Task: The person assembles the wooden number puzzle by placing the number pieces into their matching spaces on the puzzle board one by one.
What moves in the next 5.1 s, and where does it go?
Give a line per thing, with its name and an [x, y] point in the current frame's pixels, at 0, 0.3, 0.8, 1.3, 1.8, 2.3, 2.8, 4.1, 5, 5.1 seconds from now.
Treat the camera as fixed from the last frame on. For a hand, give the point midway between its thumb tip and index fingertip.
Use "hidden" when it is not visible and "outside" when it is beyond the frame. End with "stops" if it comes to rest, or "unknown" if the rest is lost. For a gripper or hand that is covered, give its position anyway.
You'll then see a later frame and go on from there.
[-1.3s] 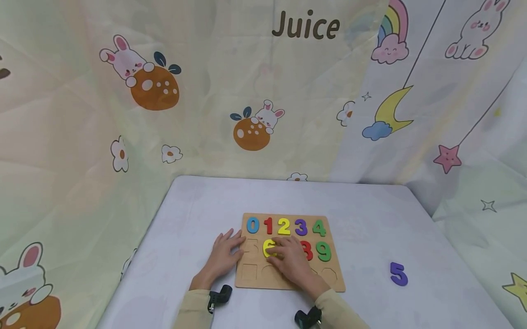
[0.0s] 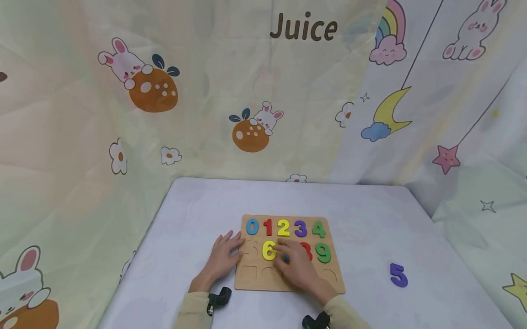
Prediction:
right hand: [274, 256] [287, 253] [310, 253] [329, 253] [344, 255] [357, 260] [365, 265] [392, 273] [408, 282] [409, 283]

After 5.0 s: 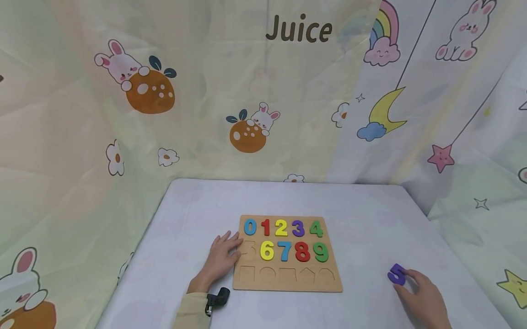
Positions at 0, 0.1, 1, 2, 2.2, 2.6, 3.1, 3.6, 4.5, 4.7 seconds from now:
purple number 5 puzzle piece: [397, 274] [397, 274] [388, 270] [358, 259] [351, 258] [340, 258] [335, 257] [325, 257] [308, 257] [303, 257]
right hand: [405, 280] [405, 281] [394, 276] [362, 264] [355, 263] [344, 263] [337, 263] [327, 264] [309, 265] [304, 265]

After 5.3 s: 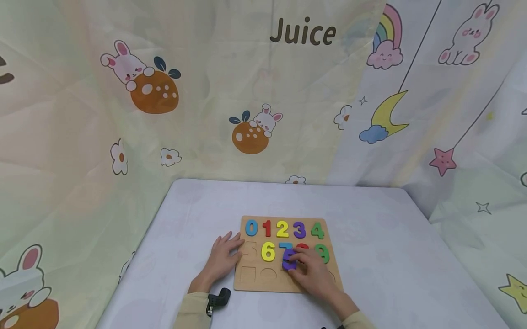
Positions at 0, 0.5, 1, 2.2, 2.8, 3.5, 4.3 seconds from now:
purple number 5 puzzle piece: [289, 260] [280, 262] [273, 262] [255, 263] [251, 261] [250, 255] [249, 251]
right hand: [290, 269] [281, 270] [273, 270] [254, 270] [250, 267] [250, 262] [249, 260]

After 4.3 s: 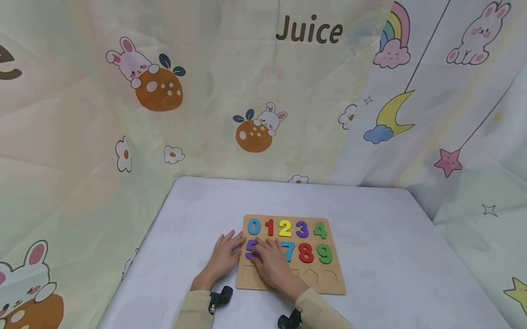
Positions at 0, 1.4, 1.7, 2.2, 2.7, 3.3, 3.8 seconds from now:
right hand: [252, 259] [257, 257] [270, 255] [287, 251] [291, 249] [295, 248] [300, 246]

